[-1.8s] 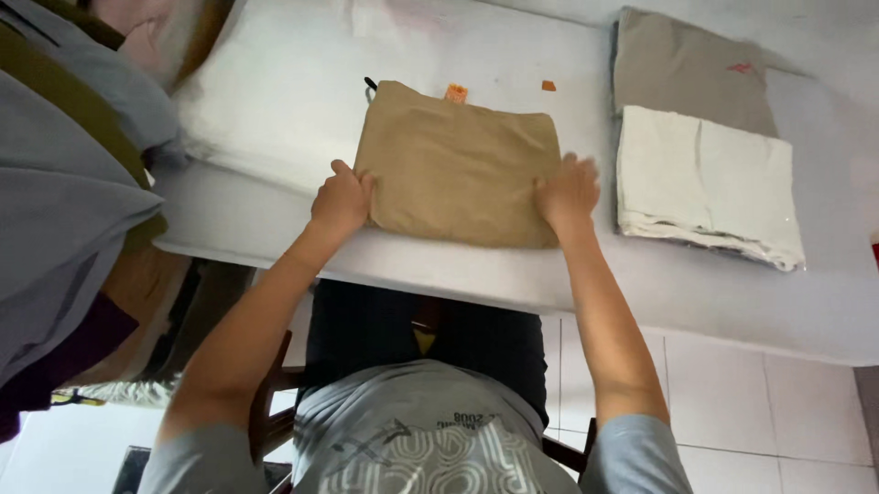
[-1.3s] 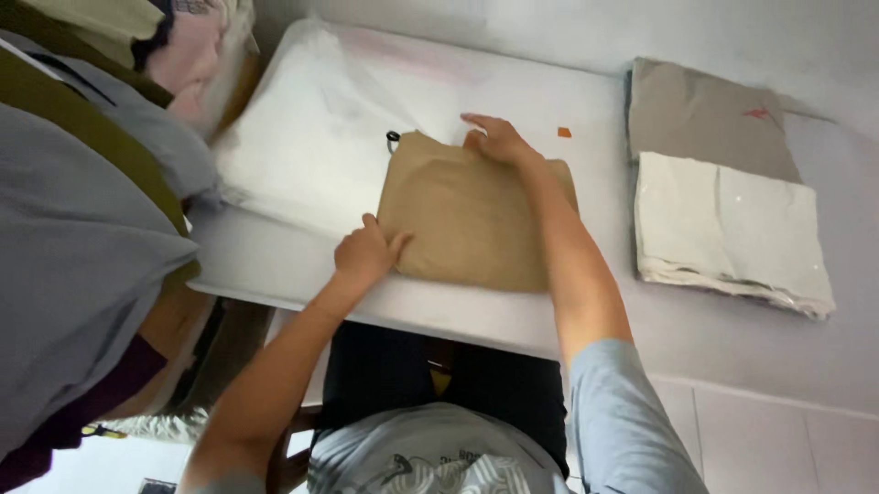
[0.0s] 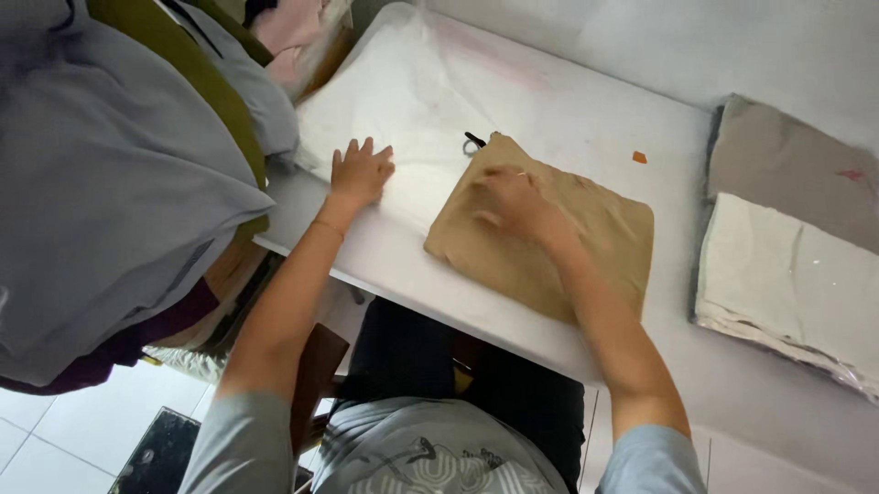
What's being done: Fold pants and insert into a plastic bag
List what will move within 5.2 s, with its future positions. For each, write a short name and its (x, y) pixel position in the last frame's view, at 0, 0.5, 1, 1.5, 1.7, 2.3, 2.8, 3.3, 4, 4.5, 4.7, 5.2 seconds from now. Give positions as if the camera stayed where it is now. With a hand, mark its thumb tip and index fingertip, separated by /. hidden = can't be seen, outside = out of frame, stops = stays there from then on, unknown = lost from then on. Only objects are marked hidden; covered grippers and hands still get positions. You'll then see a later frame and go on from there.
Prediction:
clear plastic bag: (405, 117) (403, 119) (456, 133) (439, 177) (440, 187) (436, 167) (438, 162) (449, 145) (431, 128) (430, 128) (434, 130) (429, 142)
left hand: (392, 163)/(391, 151) (387, 111)/(395, 105) (383, 157)/(372, 155) (327, 130)/(338, 120) (353, 146)/(332, 148) (390, 169)/(396, 151) (518, 214)/(510, 209) (513, 184)/(512, 180) (517, 240)/(515, 240) (487, 216)/(484, 180) (465, 189)/(460, 183) (483, 205)/(442, 197)
right hand: (479, 218)/(477, 184) (432, 198)/(471, 123) (510, 179)/(513, 175) (554, 161)/(590, 153) (554, 178)/(571, 176) (538, 205)/(541, 201) (533, 197)/(525, 198) (519, 173)/(523, 164) (491, 143)/(463, 133) (474, 146)/(478, 98) (542, 167)/(578, 124) (613, 254)/(640, 258)

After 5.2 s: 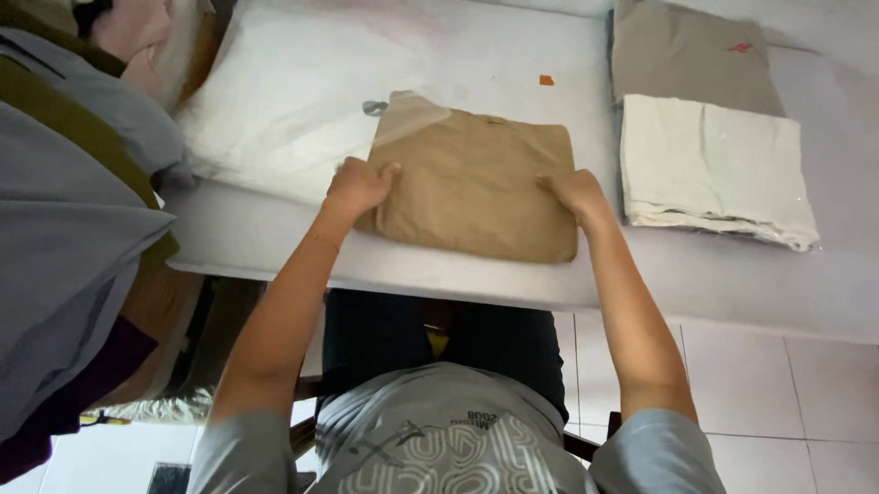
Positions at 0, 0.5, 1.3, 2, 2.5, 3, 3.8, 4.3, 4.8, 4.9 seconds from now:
tan folded pants: (471, 181) (471, 180) (488, 164) (543, 155) (512, 151) (483, 159) (462, 201) (452, 176) (436, 160) (438, 167)
clear plastic bag: (316, 107) (316, 107) (316, 107) (307, 122) (318, 124) (326, 135) (363, 112) (331, 125) (332, 118) (339, 115)
left hand: (397, 168)/(357, 171) (424, 202)/(395, 160) (507, 264)/(512, 224) (349, 167)/(345, 161) (422, 186)/(416, 178) (427, 196)/(416, 192) (391, 133)/(407, 118) (401, 207)/(362, 219) (374, 232)/(373, 220) (369, 240)/(354, 216)
right hand: (536, 183)/(564, 180) (520, 176)/(507, 158) (477, 175)/(490, 181) (553, 156)/(553, 136) (537, 159)/(541, 147) (508, 161)/(486, 130) (464, 203)/(457, 199) (457, 171)/(454, 152) (448, 155)/(449, 146) (449, 156)/(454, 145)

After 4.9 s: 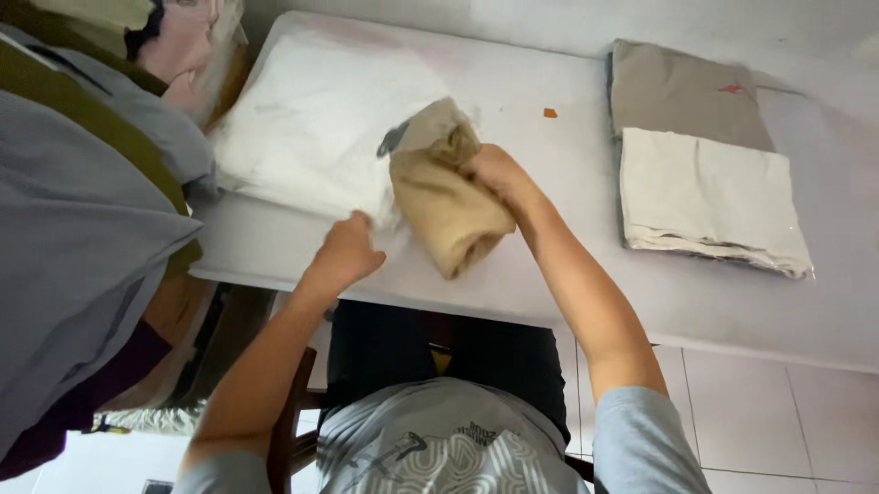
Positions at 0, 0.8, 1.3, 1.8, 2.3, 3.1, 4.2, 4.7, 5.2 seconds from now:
tan folded pants: (448, 187) (434, 177) (429, 164) (397, 170) (428, 164) (413, 164) (419, 172) stops
clear plastic bag: (360, 134) (348, 141) (364, 138) (362, 143) (388, 152) (398, 163) (410, 174) (410, 176) (415, 181)
left hand: (380, 253)/(366, 230) (453, 263)/(428, 229) (440, 236)/(448, 212) (464, 163)/(467, 156) (468, 273)/(458, 249) (492, 307)/(480, 283) (477, 289)/(481, 276) (482, 310)/(471, 266) (484, 312)/(478, 268)
right hand: (458, 177)/(463, 167) (443, 164)/(427, 131) (419, 187)/(406, 145) (439, 199)/(432, 196) (446, 153)/(429, 95) (406, 181)/(409, 136) (408, 206)/(418, 170) (422, 155)/(452, 134) (402, 167)/(408, 143)

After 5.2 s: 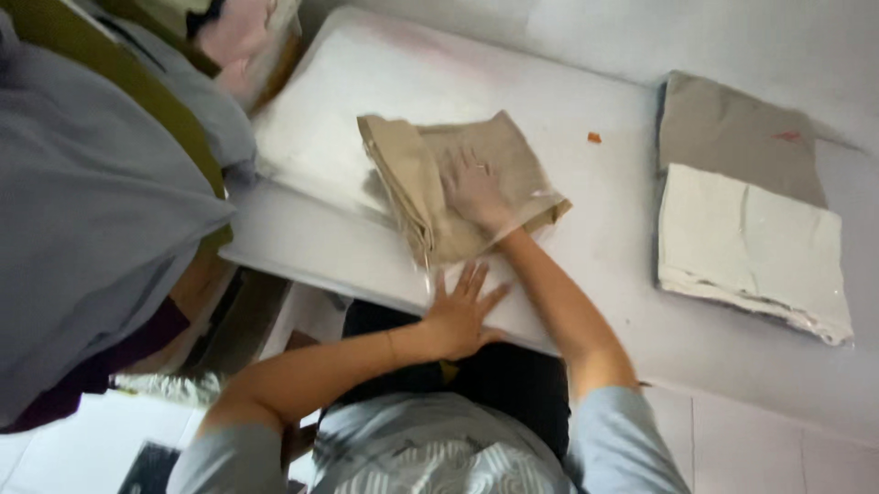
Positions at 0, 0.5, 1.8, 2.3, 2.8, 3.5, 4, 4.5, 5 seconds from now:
tan folded pants: (460, 185) (448, 187) (435, 183) (439, 187) (441, 183) (439, 184) (440, 184) (437, 175) (430, 164)
clear plastic bag: (456, 192) (445, 196) (438, 204) (440, 206) (439, 189) (439, 194) (443, 201) (438, 197) (436, 191)
left hand: (507, 333)/(505, 287) (504, 334)/(493, 285) (511, 336)/(500, 289) (496, 316)/(487, 303) (449, 250)/(448, 247) (479, 268)/(470, 258) (513, 346)/(489, 301) (513, 357)/(506, 301) (511, 357)/(502, 305)
right hand: (442, 174)/(450, 150) (390, 199)/(391, 162) (448, 220)/(500, 179) (443, 203)/(472, 174) (365, 193)/(370, 162) (388, 215)/(398, 187) (445, 209)/(485, 182) (409, 240)/(442, 190) (407, 222)/(440, 171)

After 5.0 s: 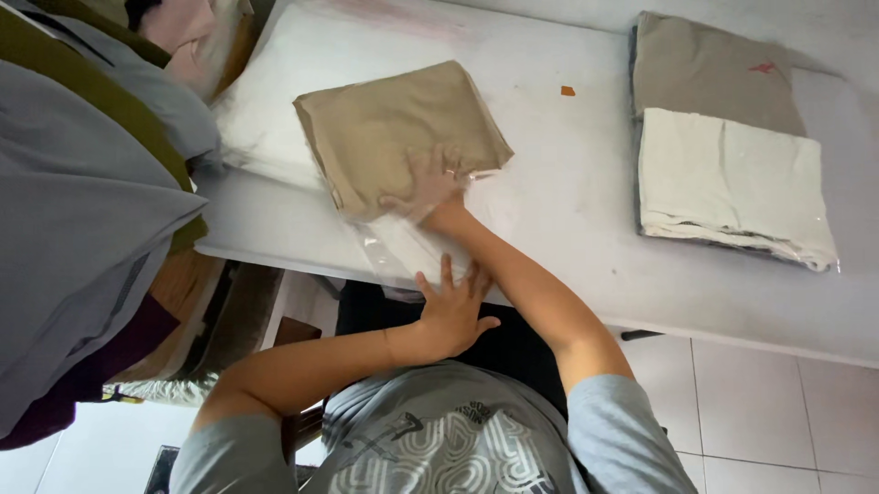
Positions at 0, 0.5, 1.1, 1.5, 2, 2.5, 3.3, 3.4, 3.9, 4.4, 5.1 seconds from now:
clear plastic bag: (409, 165) (410, 169) (403, 150) (390, 134) (403, 145) (408, 146) (406, 155) (407, 155) (408, 155) stops
left hand: (501, 321)/(487, 271) (497, 303)/(476, 268) (414, 216)/(418, 208) (410, 218)/(414, 218) (428, 233)/(431, 248) (439, 226)/(434, 238) (442, 236)/(443, 236) (495, 285)/(486, 278) (456, 226)/(425, 248) (430, 202)/(383, 172) (409, 161)/(367, 152)
right hand: (386, 200)/(413, 144) (432, 174)/(459, 149) (339, 172)/(334, 144) (353, 136)/(360, 138) (362, 108)/(412, 77) (369, 131)/(390, 115) (444, 161)/(466, 132) (444, 170)/(470, 141) (443, 160)/(474, 146) (437, 162)/(484, 136) (439, 174)/(467, 160)

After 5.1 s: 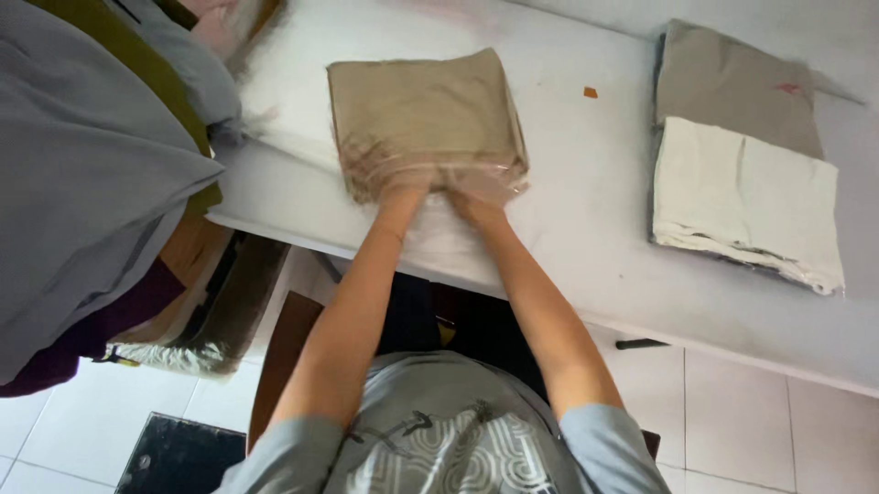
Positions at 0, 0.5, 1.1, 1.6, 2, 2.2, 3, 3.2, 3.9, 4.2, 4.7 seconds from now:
left hand: (423, 152)/(382, 139) (410, 184)/(402, 174) (459, 171)/(447, 149) (466, 180)/(444, 166) (454, 178)/(437, 149) (474, 194)/(473, 158) (474, 177)/(479, 156) (460, 175)/(477, 148) (459, 178)/(476, 155) (469, 193)/(479, 165) (467, 182)/(477, 165)
right hand: (453, 168)/(482, 156) (454, 165)/(495, 153) (472, 123)/(510, 102) (461, 153)/(500, 128) (463, 189)/(504, 168) (469, 211)/(502, 185) (478, 169)/(511, 154) (478, 171)/(518, 149) (489, 154)/(537, 138) (466, 168)/(523, 156) (472, 152)/(525, 138)

